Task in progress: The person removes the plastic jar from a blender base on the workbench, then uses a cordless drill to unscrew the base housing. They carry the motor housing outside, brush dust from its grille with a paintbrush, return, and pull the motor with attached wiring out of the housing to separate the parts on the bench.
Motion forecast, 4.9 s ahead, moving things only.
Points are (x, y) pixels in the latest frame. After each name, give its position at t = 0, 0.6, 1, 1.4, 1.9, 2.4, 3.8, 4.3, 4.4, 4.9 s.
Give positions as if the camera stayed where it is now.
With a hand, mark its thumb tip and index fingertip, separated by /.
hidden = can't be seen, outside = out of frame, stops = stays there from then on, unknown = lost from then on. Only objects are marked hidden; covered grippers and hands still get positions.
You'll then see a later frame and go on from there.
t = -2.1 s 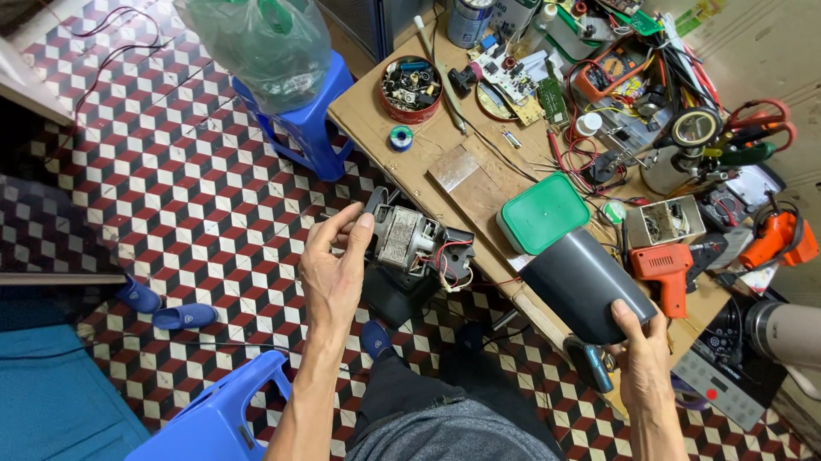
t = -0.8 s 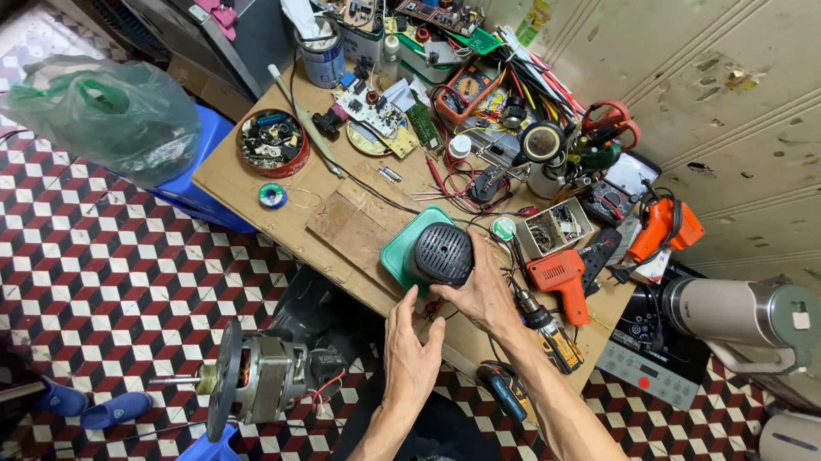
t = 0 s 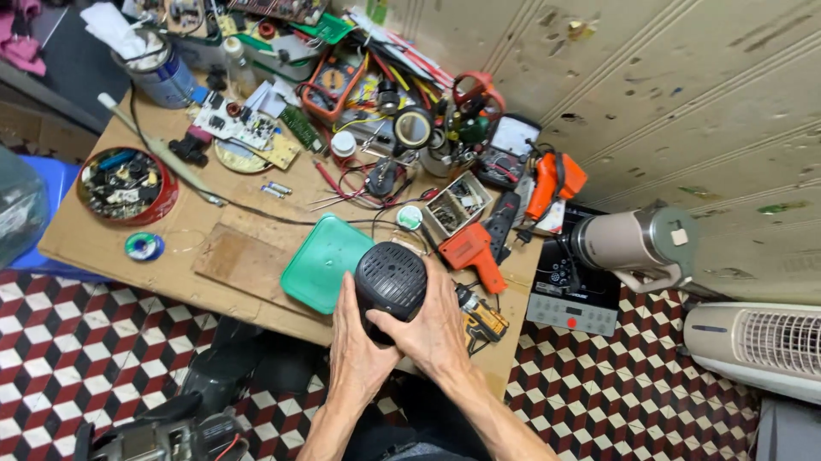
dark grey plastic motor cover with grille: (390, 284) (438, 352) (431, 351) (369, 326) (368, 331) (371, 335) hidden outside outside outside
paintbrush with orange handle: hidden hidden hidden hidden hidden hidden hidden hidden (105, 439) outside
left hand: (410, 337)/(340, 271) (432, 371)/(394, 314) (448, 388)/(389, 317) (404, 344)/(332, 310) (333, 331)/(331, 312) (340, 332)/(339, 314) unknown
right hand: (374, 319)/(423, 250) (471, 392)/(452, 309) (477, 385)/(439, 307) (517, 146)/(517, 139) (490, 120)/(497, 111) (507, 116)/(517, 99) unknown

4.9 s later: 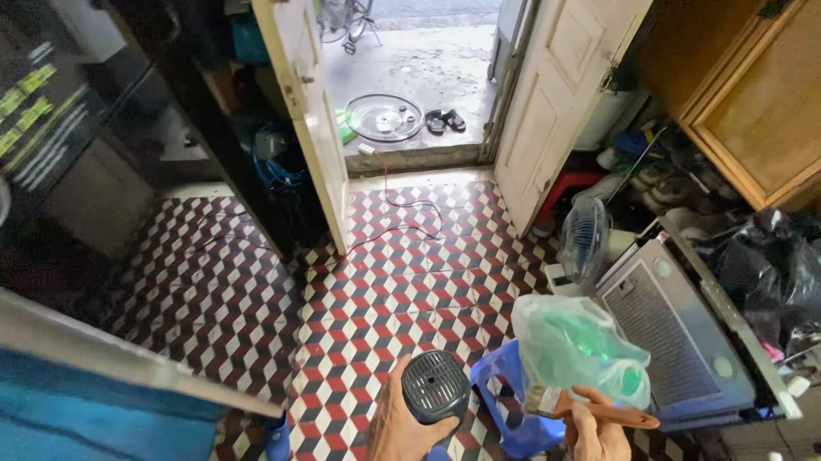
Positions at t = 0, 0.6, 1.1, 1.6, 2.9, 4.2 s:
dark grey plastic motor cover with grille: (435, 387) (435, 187) (451, 38) (490, 9) outside outside
paintbrush with orange handle: (584, 408) (525, 195) (527, 85) outside outside outside
left hand: (452, 423)/(402, 357) (448, 201)/(416, 172) (455, 50)/(442, 29) (497, 19)/(480, 4) (531, 4)/outside outside
right hand: (580, 404)/(576, 396) (527, 191)/(523, 195) (527, 81)/(533, 85) outside outside outside

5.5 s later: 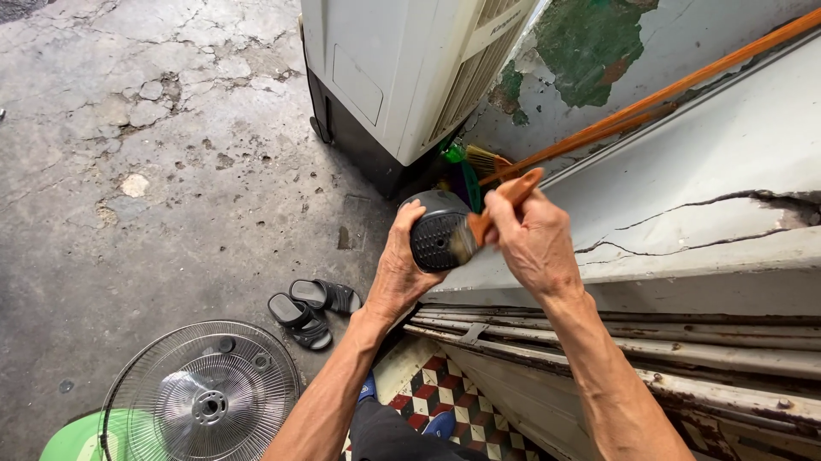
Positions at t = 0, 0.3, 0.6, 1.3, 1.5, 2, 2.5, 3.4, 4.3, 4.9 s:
dark grey plastic motor cover with grille: (439, 232) (437, 229) (443, 236) (444, 234) (448, 238) (441, 232) (442, 230) (447, 240) (435, 242) (408, 246)
paintbrush with orange handle: (490, 215) (472, 240) (473, 245) (470, 246) (476, 226) (474, 223) (510, 259) (464, 251) (516, 256) (544, 273)
left hand: (455, 267)/(421, 207) (456, 271)/(429, 205) (457, 273)/(434, 206) (460, 272)/(440, 204) (458, 267)/(442, 205) (456, 266)/(424, 202) (452, 268)/(415, 199) (459, 274)/(427, 210) (447, 282)/(420, 220) (366, 230)/(363, 230)
right hand: (494, 200)/(490, 210) (477, 214)/(474, 226) (473, 215)/(473, 226) (476, 219)/(474, 230) (480, 210)/(477, 220) (479, 207)/(477, 210) (514, 240)/(511, 240) (468, 246)/(474, 242) (513, 263)/(518, 258) (548, 284)/(543, 278)

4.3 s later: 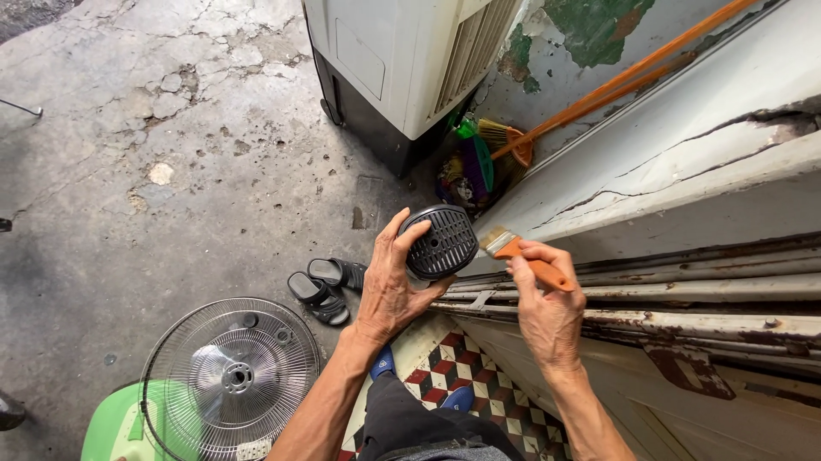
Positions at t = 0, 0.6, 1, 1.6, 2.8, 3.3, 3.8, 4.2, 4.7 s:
dark grey plastic motor cover with grille: (439, 242) (414, 247) (411, 242) (410, 251) (412, 254) (412, 235) (419, 247) (380, 146) (442, 125)
paintbrush with orange handle: (521, 255) (549, 272) (504, 275) (420, 243) (428, 235) (412, 243) (459, 225) (446, 283) (447, 298)
left hand: (452, 282)/(423, 220) (372, 232)/(369, 231) (361, 242)/(400, 255) (367, 242)/(393, 250) (377, 241)/(411, 248) (362, 233)/(390, 234) (375, 238)/(393, 239) (348, 136)/(332, 139) (428, 109)/(404, 110)
right hand: (518, 262)/(524, 257) (553, 283)/(548, 277) (520, 293)/(527, 278) (417, 243)/(412, 231) (421, 240)/(415, 233) (409, 246)/(407, 243) (442, 224)/(440, 220) (456, 298)/(456, 288) (451, 310)/(447, 301)

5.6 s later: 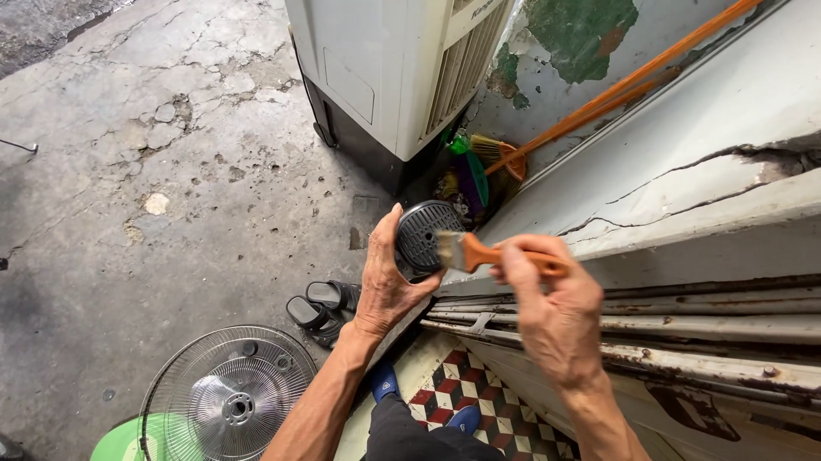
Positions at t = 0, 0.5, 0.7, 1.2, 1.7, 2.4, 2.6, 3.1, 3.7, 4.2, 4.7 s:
dark grey plastic motor cover with grille: (427, 237) (423, 241) (422, 247) (421, 241) (400, 252) (361, 357) (359, 364) (370, 367) (421, 374) (542, 423) outside
paintbrush with orange handle: (490, 256) (438, 257) (499, 226) (491, 274) (534, 280) (461, 395) (461, 402) (511, 415) (576, 419) outside outside
left hand: (444, 274)/(398, 209) (438, 281)/(391, 221) (434, 284)/(390, 227) (434, 284)/(390, 233) (421, 300)/(390, 280) (395, 384)/(355, 385) (398, 388)/(350, 390) (400, 392)/(352, 383) (364, 387)/(361, 353) (486, 387)/(527, 410) (556, 457)/outside
right hand: (518, 253)/(512, 251) (459, 262)/(453, 253) (515, 229)/(514, 223) (501, 249)/(502, 263) (568, 263)/(554, 263) (449, 382)/(454, 368) (467, 395)/(464, 372) (511, 385)/(508, 372) (587, 395)/(579, 389) outside/(633, 428) outside

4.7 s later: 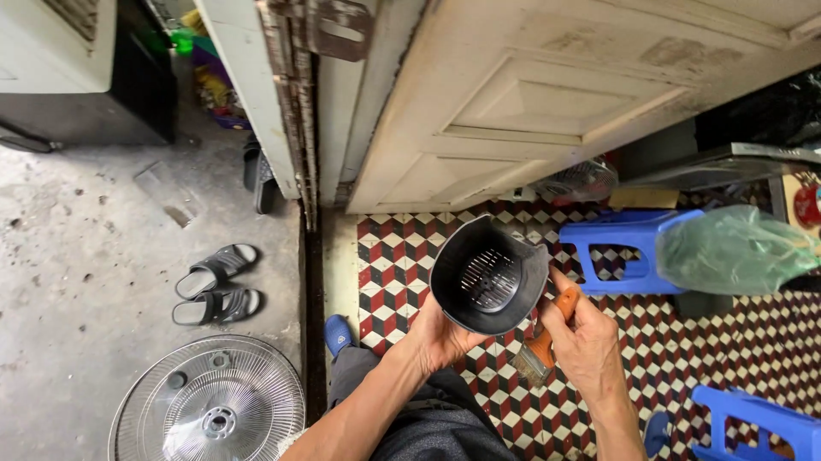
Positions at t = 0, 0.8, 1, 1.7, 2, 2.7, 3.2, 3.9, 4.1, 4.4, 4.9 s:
dark grey plastic motor cover with grille: (488, 275) (557, 338) (591, 343) (624, 361) (763, 397) outside outside outside outside outside outside
paintbrush with orange handle: (545, 339) (583, 401) (601, 405) (686, 460) outside outside outside outside outside outside outside
left hand: (456, 269)/(498, 288) (520, 301)/(549, 335) (548, 299)/(560, 338) (625, 308)/(614, 323) (773, 363)/(758, 346) outside outside outside outside outside outside
right hand: (548, 305)/(552, 270) (596, 376)/(599, 361) (616, 379)/(606, 382) (708, 447)/(707, 440) outside outside outside outside outside outside outside

